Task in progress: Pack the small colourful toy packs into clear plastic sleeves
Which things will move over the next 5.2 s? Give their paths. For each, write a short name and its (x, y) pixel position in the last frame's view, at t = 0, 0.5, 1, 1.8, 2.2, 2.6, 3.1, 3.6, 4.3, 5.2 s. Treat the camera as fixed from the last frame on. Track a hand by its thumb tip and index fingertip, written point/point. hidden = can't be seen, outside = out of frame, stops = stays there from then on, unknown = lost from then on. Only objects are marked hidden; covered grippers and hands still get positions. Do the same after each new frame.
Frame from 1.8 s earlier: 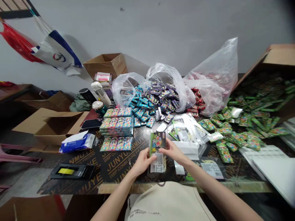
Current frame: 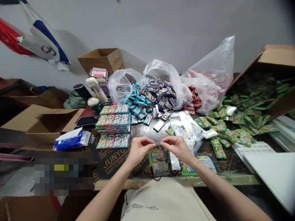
clear plastic sleeve with green printed header: (159, 160) (155, 156) (144, 161) (141, 156) (140, 153) (138, 157) (134, 158) (136, 156) (144, 152) hidden
blue toy pack with white back: (159, 125) (159, 125) (158, 128) (160, 153) hidden hidden hidden hidden hidden hidden
purple toy pack: (165, 116) (165, 116) (165, 116) (165, 116) (165, 116) (163, 118) (150, 143) (161, 145) hidden hidden
left hand: (156, 145)/(156, 145) (147, 143)/(147, 143) (141, 162)/(141, 148) (152, 163)/(148, 138) (150, 160)/(144, 136) (149, 164)/(147, 143) (148, 139)/(140, 131) (150, 164)/(148, 140) (151, 156)/(146, 136) unknown
right hand: (163, 143)/(160, 144) (168, 135)/(167, 126) (159, 135)/(158, 121) (164, 162)/(158, 144) (158, 144)/(155, 134) (163, 122)/(164, 111) (154, 152)/(155, 140) (161, 154)/(161, 138) (162, 150)/(161, 137) (189, 105)/(193, 103)

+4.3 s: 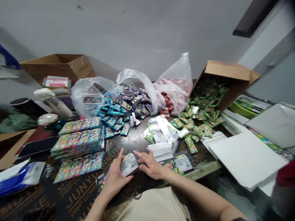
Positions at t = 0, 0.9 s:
right hand: (141, 162)/(138, 148) (164, 110)/(167, 107)

